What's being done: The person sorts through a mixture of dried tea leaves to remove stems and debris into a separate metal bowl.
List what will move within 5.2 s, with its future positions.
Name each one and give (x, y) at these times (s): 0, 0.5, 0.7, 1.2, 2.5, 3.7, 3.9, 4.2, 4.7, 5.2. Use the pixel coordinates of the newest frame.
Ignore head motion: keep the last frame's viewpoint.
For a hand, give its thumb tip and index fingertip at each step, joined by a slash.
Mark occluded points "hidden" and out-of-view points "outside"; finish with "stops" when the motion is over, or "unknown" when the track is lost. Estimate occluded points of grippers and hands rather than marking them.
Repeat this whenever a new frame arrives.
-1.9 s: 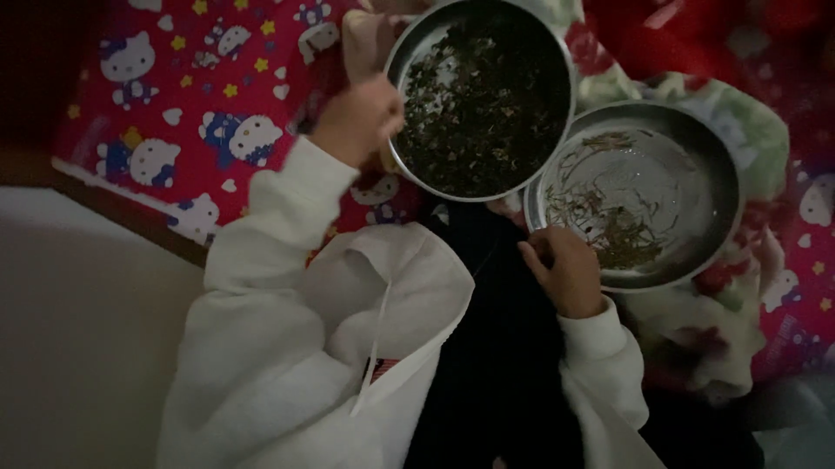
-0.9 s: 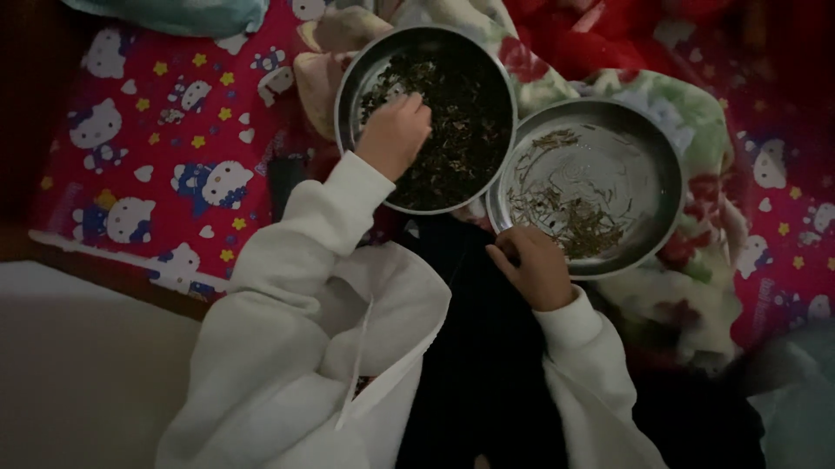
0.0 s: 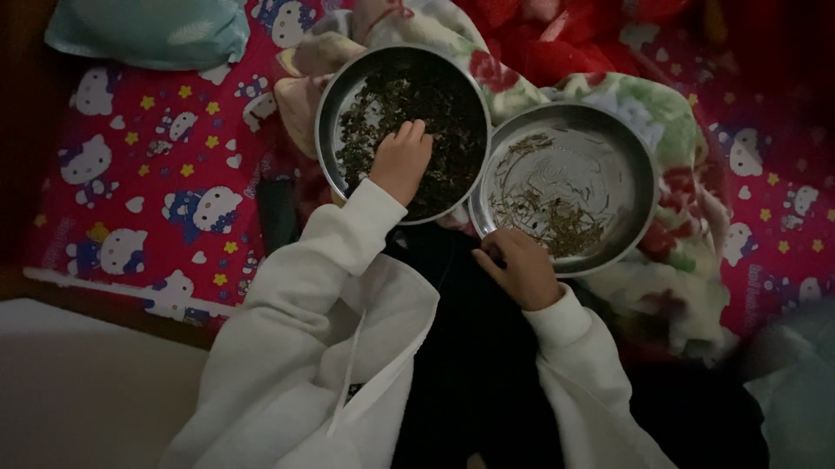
dried tea leaves: (411, 117) (412, 117) (413, 118) (416, 123) (411, 121) (406, 137) stops
small tea stem: hidden hidden hidden hidden hidden (444, 185) (465, 205) (472, 212) hidden hidden
left hand: (417, 153)/(420, 146) (416, 157)/(423, 146) (424, 148)/(419, 147) (416, 149)/(414, 139) (412, 157)/(424, 150) (439, 186)/(435, 182) (464, 212)/(461, 202) (468, 219)/(469, 208) (421, 172)/(417, 168) (427, 177)/(429, 164)
right hand: (476, 254)/(487, 246) (476, 255)/(487, 249) (477, 256)/(489, 250) (476, 254)/(487, 248) (477, 255)/(488, 248) (472, 207)/(480, 196) (467, 212)/(473, 202) (469, 217)/(476, 215) (522, 209)/(528, 202) (526, 206)/(534, 201)

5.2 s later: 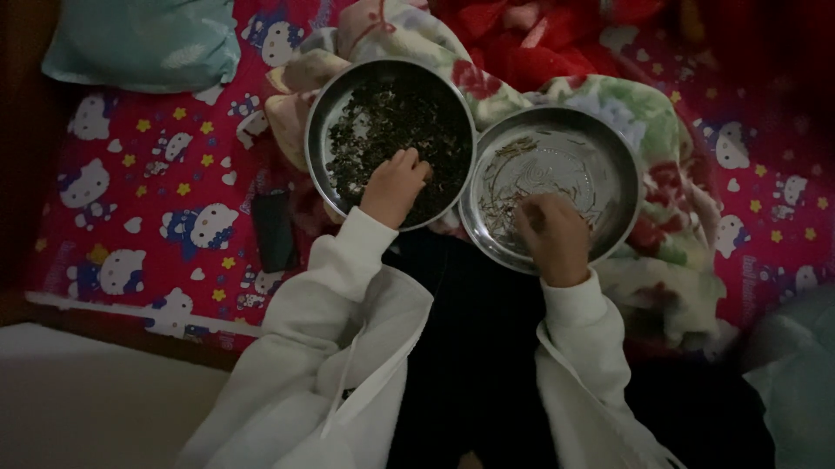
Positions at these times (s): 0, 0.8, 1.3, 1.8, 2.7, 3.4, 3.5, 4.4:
dried tea leaves: (394, 141) (391, 138) (391, 133) (395, 133) (393, 129) (413, 157) stops
left hand: (420, 185)/(421, 171) (428, 177)/(433, 170) (447, 186)/(436, 172) (440, 172)/(438, 166) (444, 149)/(443, 124) (426, 127)/(433, 100) (426, 118)/(432, 79) (409, 115)/(411, 93)

